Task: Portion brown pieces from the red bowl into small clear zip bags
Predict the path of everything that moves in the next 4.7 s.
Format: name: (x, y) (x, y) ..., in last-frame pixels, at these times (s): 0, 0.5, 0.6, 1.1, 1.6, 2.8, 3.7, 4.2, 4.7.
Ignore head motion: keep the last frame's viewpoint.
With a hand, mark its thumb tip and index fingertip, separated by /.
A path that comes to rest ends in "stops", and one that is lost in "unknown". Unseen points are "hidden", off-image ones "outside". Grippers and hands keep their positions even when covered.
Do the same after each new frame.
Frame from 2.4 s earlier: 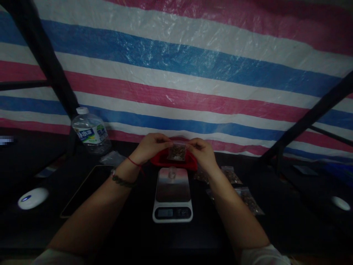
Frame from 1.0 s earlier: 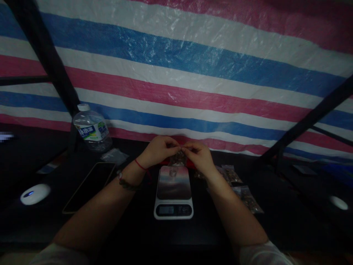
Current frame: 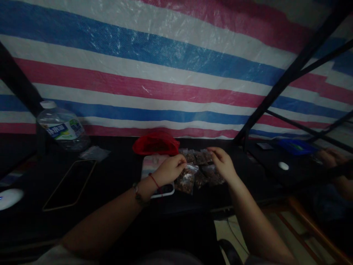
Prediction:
clear zip bag of brown pieces: (186, 180) (196, 181) (191, 179) stops
left hand: (185, 164)/(186, 166) (181, 180)/(185, 179) (171, 183)/(175, 184) (91, 236)/(106, 228) outside/(118, 256) (148, 255)/outside (136, 177)/(137, 162) (160, 169)/(160, 152) (147, 148)/(150, 152)
right hand: (210, 153)/(206, 149) (201, 179)/(202, 170) (202, 179)/(202, 169) (202, 180)/(204, 169) (204, 177)/(207, 168) (207, 176)/(210, 167) (214, 178)/(212, 173) (196, 174)/(189, 167) (182, 181)/(184, 173)

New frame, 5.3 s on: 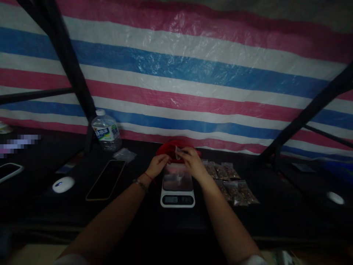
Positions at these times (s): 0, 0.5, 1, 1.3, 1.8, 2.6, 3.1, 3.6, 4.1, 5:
clear zip bag for brown pieces: (180, 153) (174, 158) (176, 162) (176, 163) (179, 163) (188, 150) (189, 148) (182, 153) (178, 153) (175, 155)
left hand: (168, 156)/(170, 162) (171, 158)/(171, 161) (176, 162)/(177, 163) (176, 162)/(177, 163) (174, 163)/(172, 168) (170, 146)/(170, 150) (166, 158)/(168, 158) (165, 163)/(166, 163) stops
right hand: (185, 157)/(175, 153) (183, 159)/(175, 153) (176, 166)/(173, 159) (178, 163)/(174, 161) (184, 160)/(183, 163) (191, 153)/(191, 150) (193, 152)/(193, 149) (187, 154)/(187, 151) (183, 149)/(179, 148) (182, 151)/(181, 152)

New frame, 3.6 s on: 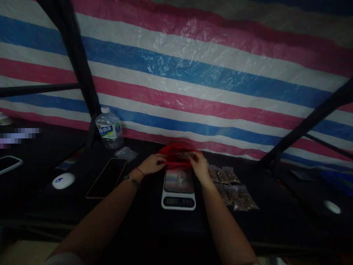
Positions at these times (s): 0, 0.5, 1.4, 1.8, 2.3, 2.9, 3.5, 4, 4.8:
clear zip bag for brown pieces: (184, 155) (179, 155) (176, 156) (177, 154) (181, 154) (179, 155) (177, 160) (147, 172) (141, 176)
clear zip bag for brown pieces: (212, 173) (212, 173) (212, 173) (212, 173) (212, 173) (212, 173) (212, 173) (204, 169) (205, 157)
left hand: (167, 164)/(168, 164) (167, 165)/(169, 165) (168, 166)/(170, 166) (168, 166)/(170, 166) (169, 164)/(170, 164) (171, 161)/(169, 148) (170, 161)/(171, 151) (150, 160)/(152, 161) (173, 158)/(178, 156)
right hand: (190, 157)/(189, 154) (185, 151)/(181, 150) (185, 153)/(183, 153) (185, 153)/(183, 153) (188, 155)/(187, 154) (188, 157)/(190, 158) (182, 160)/(182, 155) (205, 162)/(205, 161) (212, 157)/(207, 153)

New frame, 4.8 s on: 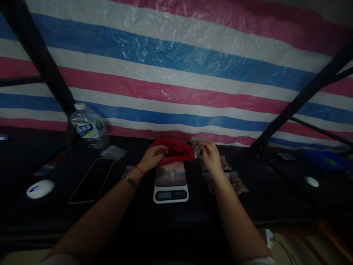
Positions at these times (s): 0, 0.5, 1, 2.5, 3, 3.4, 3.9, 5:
clear zip bag for brown pieces: (197, 148) (167, 150) (167, 162) (166, 161) (168, 162) (170, 163) (166, 154) (173, 149)
left hand: (163, 153)/(168, 150) (164, 149)/(162, 151) (167, 157)/(168, 159) (167, 158)/(169, 160) (168, 159)/(169, 163) (166, 160)/(163, 166) (162, 157)/(164, 161) (162, 151)/(164, 147)
right hand: (203, 147)/(197, 144) (176, 150)/(170, 149) (167, 161)/(165, 156) (168, 161)/(165, 157) (171, 158)/(168, 159) (175, 156)/(174, 160) (179, 152)/(176, 144) (180, 150)/(181, 148)

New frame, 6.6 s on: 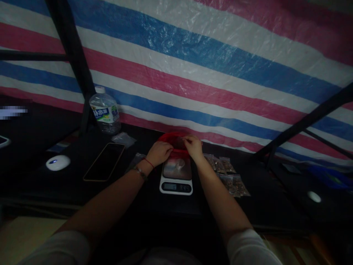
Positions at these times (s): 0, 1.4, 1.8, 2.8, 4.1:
clear zip bag for brown pieces: (180, 144) (181, 147) (181, 144) hidden (142, 160)
clear zip bag for brown pieces: (211, 162) (211, 162) (211, 162) (214, 161) (179, 154)
left hand: (172, 150)/(173, 152) (173, 147)/(173, 139) (169, 139)/(171, 136) (151, 168)/(149, 157) (182, 146)/(178, 152)
right hand: (184, 139)/(182, 139) (189, 147)/(189, 147) (191, 147)/(190, 146) (203, 144)/(200, 143) (184, 154)/(179, 149)

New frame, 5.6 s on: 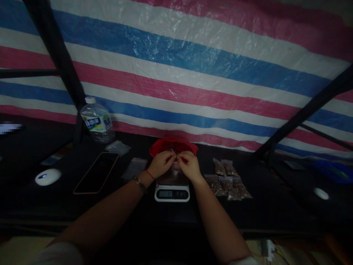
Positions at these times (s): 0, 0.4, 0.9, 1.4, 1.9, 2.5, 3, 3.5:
clear zip bag for brown pieces: (175, 163) (179, 163) (175, 151) (179, 150) (181, 150) (178, 149) stops
left hand: (175, 157)/(176, 160) (174, 159)/(173, 163) (170, 151)/(172, 156) (167, 148)/(168, 150) (168, 160)/(169, 161) (170, 157)/(171, 159) stops
right hand: (178, 157)/(175, 158) (185, 154)/(183, 158) (186, 150)/(185, 145) (187, 152)/(188, 148) (188, 151)/(188, 148) (184, 149)/(181, 146) (186, 146)/(180, 143) (187, 147)/(183, 147)

